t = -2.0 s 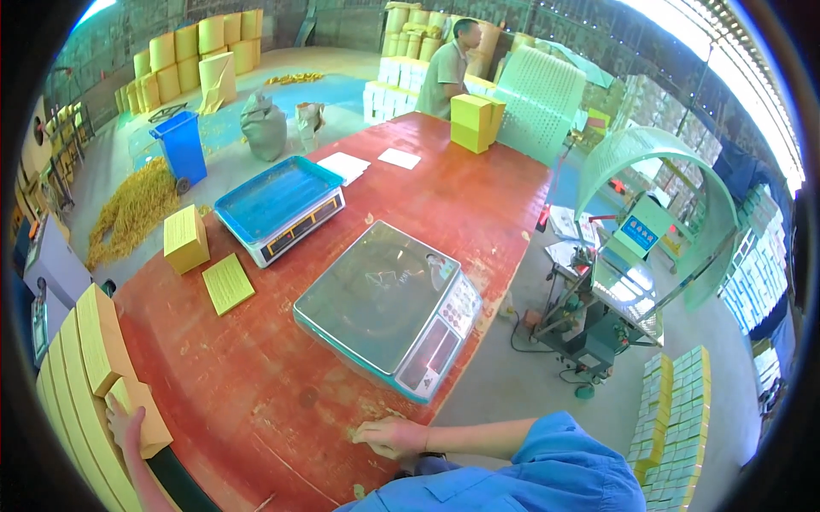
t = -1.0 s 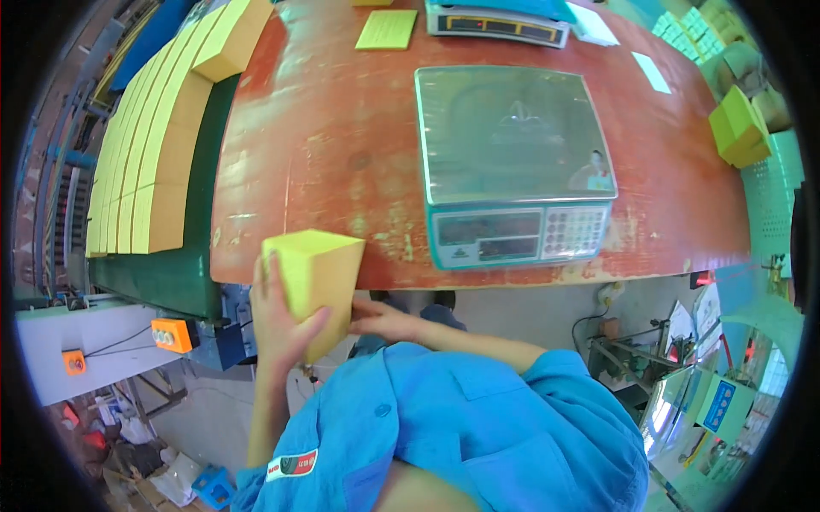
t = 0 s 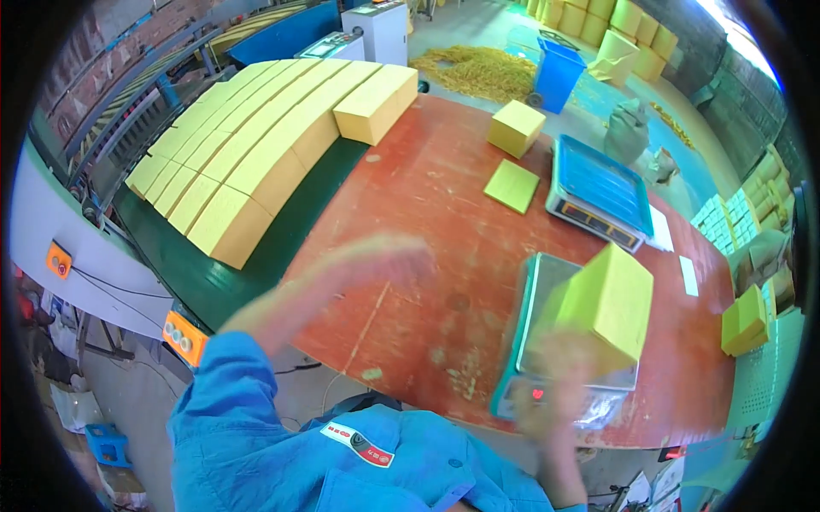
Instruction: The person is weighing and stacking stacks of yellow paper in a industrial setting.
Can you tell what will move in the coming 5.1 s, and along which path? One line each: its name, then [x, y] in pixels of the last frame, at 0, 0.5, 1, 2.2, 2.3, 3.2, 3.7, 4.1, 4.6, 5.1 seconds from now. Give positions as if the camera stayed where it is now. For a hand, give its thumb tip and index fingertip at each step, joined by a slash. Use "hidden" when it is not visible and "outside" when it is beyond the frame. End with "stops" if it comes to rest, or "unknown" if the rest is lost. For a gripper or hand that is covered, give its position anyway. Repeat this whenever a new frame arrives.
thick stack of yellow paper: [602, 307] [596, 317] [596, 317] [596, 317] [596, 317] [596, 317] [596, 317] [596, 317] [596, 317] [581, 334]
thick stack of yellow paper: [368, 113] [355, 113] [391, 138] [376, 398] [375, 395] [482, 402] [669, 289] [656, 287] [648, 285] [628, 256]
left hand: [423, 248]/[433, 263] [360, 113]/[341, 86] [387, 151]/[382, 112] [322, 397]/[351, 378] [323, 394]/[349, 376] [401, 402]/[395, 354] [674, 232]/[646, 234] [660, 240]/[629, 234] [626, 223]/[608, 218] [575, 244]/[577, 246]
right hand: [520, 376]/[537, 344] [396, 354]/[396, 332] [399, 354]/[399, 333] [396, 405]/[409, 376] [397, 402]/[410, 374] [528, 425]/[530, 379] [676, 305]/[661, 291] [656, 304]/[642, 292] [652, 311]/[642, 297] [651, 276]/[632, 257]

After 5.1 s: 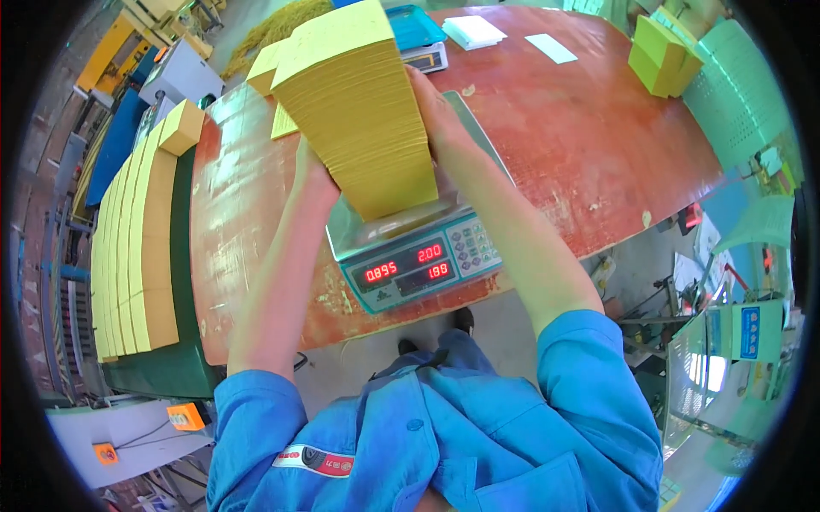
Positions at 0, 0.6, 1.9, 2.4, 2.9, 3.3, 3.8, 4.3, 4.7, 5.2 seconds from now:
thin stack of yellow paper: [283, 122] [283, 122] [283, 122] [307, 118] [303, 259] [327, 280] [313, 296] [341, 339] [318, 311] [307, 14]
left hand: [318, 119]/[336, 115] [258, 315]/[239, 297] [258, 234]/[254, 229] [311, 115]/[301, 100] [291, 253]/[286, 232] [306, 274]/[296, 255] [297, 328]/[301, 326] [327, 371]/[330, 345] [316, 372]/[293, 308] [265, 40]/[270, 56]
right hand: [414, 73]/[391, 75] [559, 211]/[568, 194] [564, 224]/[567, 202] [558, 234]/[563, 212] [553, 222]/[560, 202] [549, 206]/[552, 189] [546, 207]/[550, 190] [527, 241]/[520, 224] [402, 294]/[365, 250] outside

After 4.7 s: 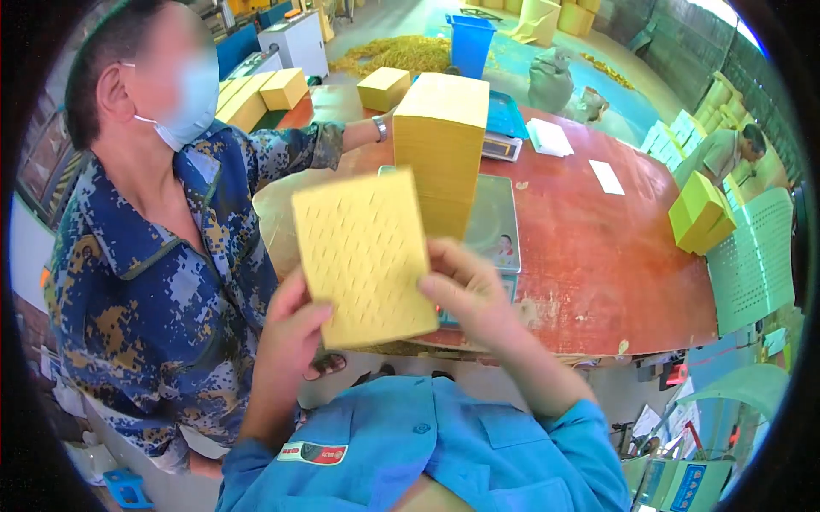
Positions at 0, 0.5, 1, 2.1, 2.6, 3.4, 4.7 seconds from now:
thick stack of yellow paper: [446, 211] [446, 211] [446, 211] [446, 211] [446, 211] [426, 234] [641, 298]
thick stack of yellow paper: [442, 128] [442, 128] [442, 128] [442, 128] [442, 128] [419, 155] [603, 282]
thin stack of yellow paper: [364, 259] [445, 78] [452, 96] hidden hidden [414, 120] [596, 273]
left hand: [328, 304]/[335, 259] [409, 77]/[407, 91] [422, 90]/[410, 103] [278, 293]/[270, 274] [277, 290]/[269, 273] [426, 102]/[427, 121] [562, 275]/[554, 266]
right hand: [420, 277]/[408, 245] [477, 79]/[477, 77] [481, 99]/[482, 101] [574, 285]/[581, 273] [576, 283]/[582, 270] [482, 175]/[464, 178] [643, 306]/[641, 313]

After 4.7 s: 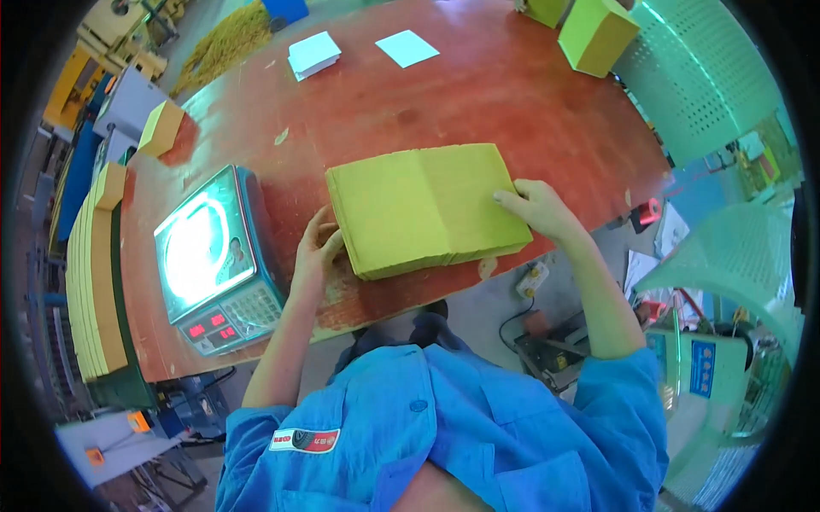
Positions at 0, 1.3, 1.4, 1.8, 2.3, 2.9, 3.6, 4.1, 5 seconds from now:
thick stack of yellow paper: [477, 201] [476, 160] [485, 158] [490, 151] [486, 158] [500, 121] [553, 82] [556, 57] [558, 47]
thick stack of yellow paper: [388, 215] [392, 186] [402, 183] [394, 180] [400, 180] [451, 81] [549, 33] [565, 13] [565, 15]
thin stack of yellow paper: [346, 223] [352, 196] [364, 192] [352, 188] [358, 187] [416, 68] [536, 14] outside hidden
left hand: [342, 227]/[341, 213] [334, 216]/[338, 189] [340, 212]/[345, 186] [337, 198]/[335, 173] [372, 196]/[372, 162] [421, 74]/[422, 77] [544, 15]/[532, 27] outside/[545, 3] [221, 415]/[233, 402]
right hand: [496, 205]/[505, 210] [482, 205]/[493, 164] [490, 199]/[499, 163] [498, 194]/[508, 158] [495, 195]/[502, 161] [523, 106]/[499, 106] [588, 101]/[588, 95] [581, 105]/[582, 98] [391, 180]/[379, 179]

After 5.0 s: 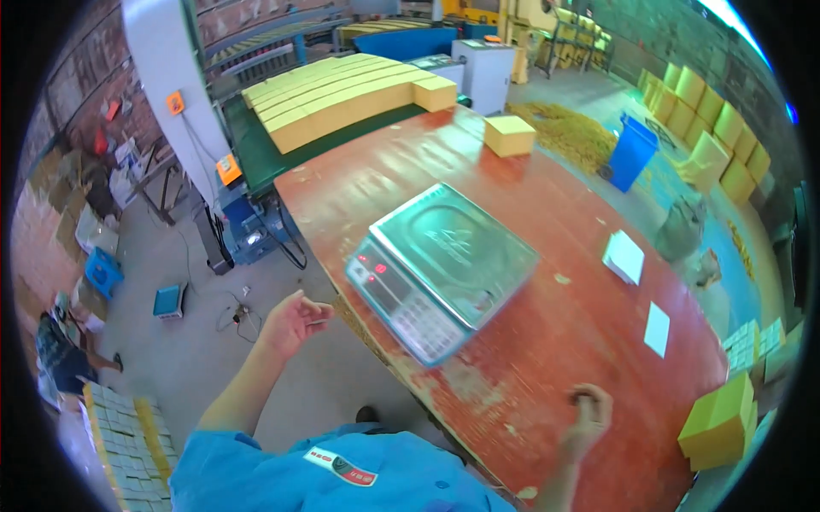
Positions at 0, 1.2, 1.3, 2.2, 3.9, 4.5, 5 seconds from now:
thick stack of yellow paper: [509, 136] [509, 136] [509, 136] [509, 136] [513, 131] [546, 162] [543, 158]
thick stack of yellow paper: [434, 92] [434, 92] [434, 92] [434, 92] [434, 92] [434, 92] [496, 127]
left hand: [304, 297]/[324, 310] [232, 185]/[236, 171] [231, 186]/[235, 173] [229, 186]/[232, 171] [516, 130]/[519, 117] [555, 145]/[558, 141] [513, 125]/[516, 114]
right hand: [585, 402]/[585, 395] [312, 246]/[310, 243] [319, 233]/[317, 228] [321, 221]/[323, 217] unknown

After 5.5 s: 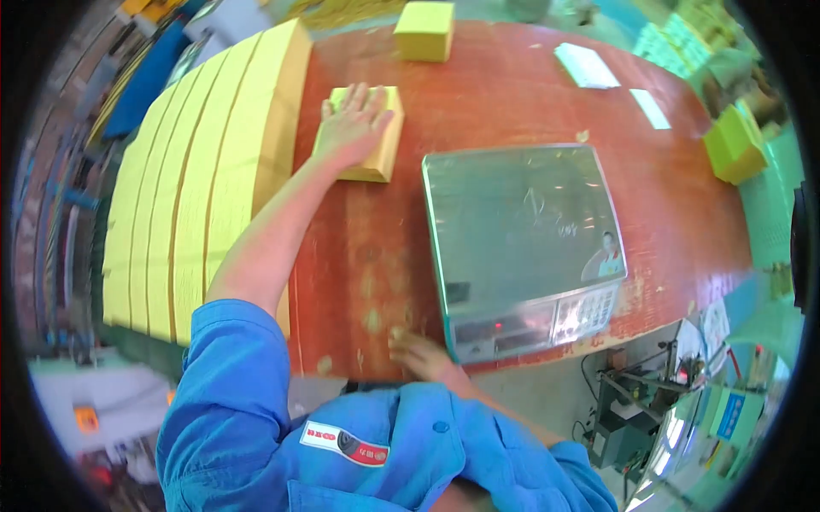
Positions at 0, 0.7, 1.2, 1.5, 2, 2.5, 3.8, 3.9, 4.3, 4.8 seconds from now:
thick stack of yellow paper: [364, 133] [361, 339] [472, 236] [529, 203] [520, 246] [528, 277] stops
thick stack of yellow paper: [241, 261] [241, 261] [241, 261] [241, 261] [256, 259] [331, 312] [546, 113] [546, 108] [538, 127] [530, 131]
left hand: [387, 116]/[377, 88] [369, 390]/[321, 346] [395, 295]/[455, 259] [455, 265]/[526, 252] [267, 293]/[217, 271] [296, 396]/[288, 373] [545, 57]/[521, 63] [578, 64]/[535, 74] [554, 94]/[525, 99] [446, 87]/[466, 96]

